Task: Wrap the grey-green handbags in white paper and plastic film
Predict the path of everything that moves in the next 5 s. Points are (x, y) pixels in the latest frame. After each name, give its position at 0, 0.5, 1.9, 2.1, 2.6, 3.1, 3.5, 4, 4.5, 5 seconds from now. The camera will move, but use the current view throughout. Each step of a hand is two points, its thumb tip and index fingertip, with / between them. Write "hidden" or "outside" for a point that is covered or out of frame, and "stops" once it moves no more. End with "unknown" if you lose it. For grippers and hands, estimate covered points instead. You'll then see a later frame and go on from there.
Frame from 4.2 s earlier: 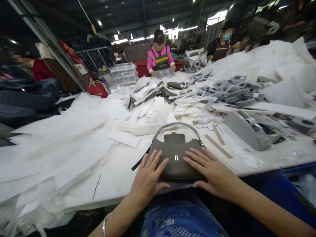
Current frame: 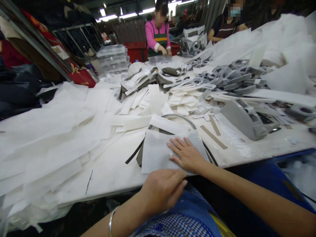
thin white paper sheet: (170, 152) (173, 153) (174, 152) (175, 150) (174, 148) (172, 143) (171, 144) (172, 145) (173, 148) (177, 156)
left hand: (181, 181)/(184, 174) (170, 158)/(172, 145) (166, 162)/(169, 146) (166, 159)/(168, 146) (164, 149)/(166, 142) (167, 143)/(164, 138) (165, 145)/(163, 141) (165, 140)/(163, 140) (167, 139)/(167, 139) (174, 170)/(174, 148)
right hand: (170, 158)/(167, 144) (177, 155)/(171, 152) (180, 161)/(174, 153) (187, 155)/(180, 151) (199, 160)/(191, 156) (181, 140)/(180, 138) (180, 139)/(180, 139) (179, 139)/(182, 142) (179, 143)/(182, 142) (178, 141)/(182, 141)

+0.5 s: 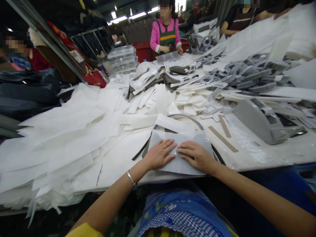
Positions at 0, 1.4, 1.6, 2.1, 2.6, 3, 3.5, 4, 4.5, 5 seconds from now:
thin white paper sheet: (178, 153) (179, 152) (181, 151) (180, 148) (177, 143) (177, 144) (177, 145) (178, 148) (182, 157) (182, 156)
white foam strip: (175, 126) (175, 126) (175, 126) (175, 126) (175, 126) (175, 126) (175, 126) (175, 126) (175, 126) (175, 114)
left hand: (175, 158)/(177, 145) (171, 161)/(175, 146) (171, 159)/(174, 146) (169, 149)/(171, 142) (172, 143)/(170, 138) (171, 145)/(168, 141) (171, 140)/(168, 140) (173, 139)/(172, 139) (179, 170)/(180, 149) (179, 170)/(180, 149)
right hand: (182, 155)/(177, 152) (186, 162)/(179, 153) (192, 156)/(186, 152) (206, 162)/(197, 157) (186, 140)/(186, 138) (186, 139)/(187, 139) (185, 140)/(188, 142) (185, 144)/(188, 142) (184, 141)/(188, 142) (182, 130)/(184, 128)

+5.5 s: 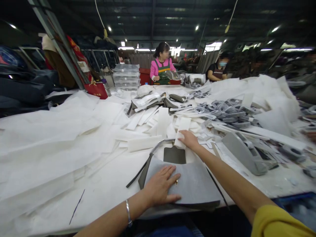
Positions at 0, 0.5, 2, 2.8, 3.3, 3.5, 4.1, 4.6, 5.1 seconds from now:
thin white paper sheet: (182, 183) (179, 186) (197, 197) stops
white foam strip: (183, 132) (177, 125) stops
left hand: (181, 201)/(180, 175) (181, 201)/(180, 175) (175, 200)/(183, 193) (175, 200)/(180, 197) (173, 200)/(181, 197) (173, 201)/(181, 197) (174, 206)/(181, 194) (172, 203)/(180, 194) (172, 199)/(178, 194)
right hand: (180, 136)/(179, 129) (174, 148)/(174, 148) (185, 183)/(173, 176) (180, 184)/(173, 182) (175, 182)/(174, 182) (180, 195)/(177, 183) (189, 208)/(180, 185) (179, 187)/(174, 182) (176, 182)/(174, 181)

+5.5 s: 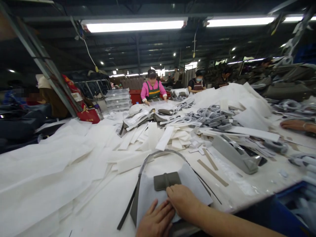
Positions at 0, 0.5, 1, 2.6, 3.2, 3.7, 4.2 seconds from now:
white foam strip: (165, 138) (165, 138) (167, 130) (174, 199) (174, 199) (174, 198) (175, 193)
right hand: (173, 198)/(170, 197) (167, 147)/(169, 153) (169, 133)/(169, 134) (181, 211)/(171, 191) outside outside outside/(183, 227)

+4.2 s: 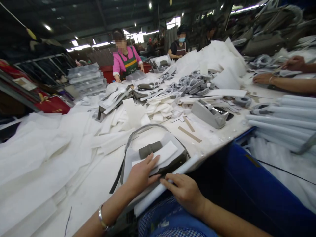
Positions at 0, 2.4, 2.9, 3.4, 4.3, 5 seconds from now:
grey-green handbag: (154, 158) (154, 158) (154, 158) (155, 158) (145, 153) (141, 153)
thin white paper sheet: (153, 157) (153, 157) (153, 157) (153, 157) (138, 152) (133, 153)
white foam strip: (155, 158) hidden hidden (156, 161) (138, 159) (131, 159)
pale blue foam tube: (165, 186) hidden hidden (123, 191) stops
clear plastic film strip: (205, 132) (205, 132) (205, 132) (205, 132) (205, 132) (194, 133)

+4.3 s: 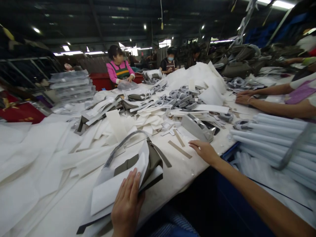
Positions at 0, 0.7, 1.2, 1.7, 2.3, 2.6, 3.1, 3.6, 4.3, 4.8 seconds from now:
grey-green handbag: (129, 176) (124, 177) (125, 178) (132, 178) (134, 187) (132, 185) stops
thin white paper sheet: (121, 176) (115, 178) (115, 180) (130, 177) (133, 187) (129, 185) stops
white foam strip: (118, 188) (110, 189) (110, 190) (126, 184) (132, 197) (133, 196) (132, 191) (132, 189) (132, 191) (130, 192)
clear plastic film strip: (193, 144) (185, 150) (170, 209) (159, 214) (154, 153) (149, 148) (141, 143) (157, 188) (158, 195) (161, 190)
left hand: (139, 188)/(139, 174) (133, 185)/(128, 173) (135, 187)/(129, 173) (143, 190)/(147, 175) (149, 207)/(155, 191) (149, 206)/(155, 192) (149, 202)/(154, 188) (148, 200)/(151, 187) (149, 199)/(153, 186) (148, 198)/(152, 185)
right hand: (190, 146)/(187, 147) (183, 154)/(181, 155) (161, 185)/(162, 165) (164, 165)/(159, 160) (141, 149)/(144, 145) (142, 147)/(145, 147) (140, 141)/(141, 140) (167, 196)/(153, 198) (167, 221)/(163, 213) (143, 176)/(140, 165)

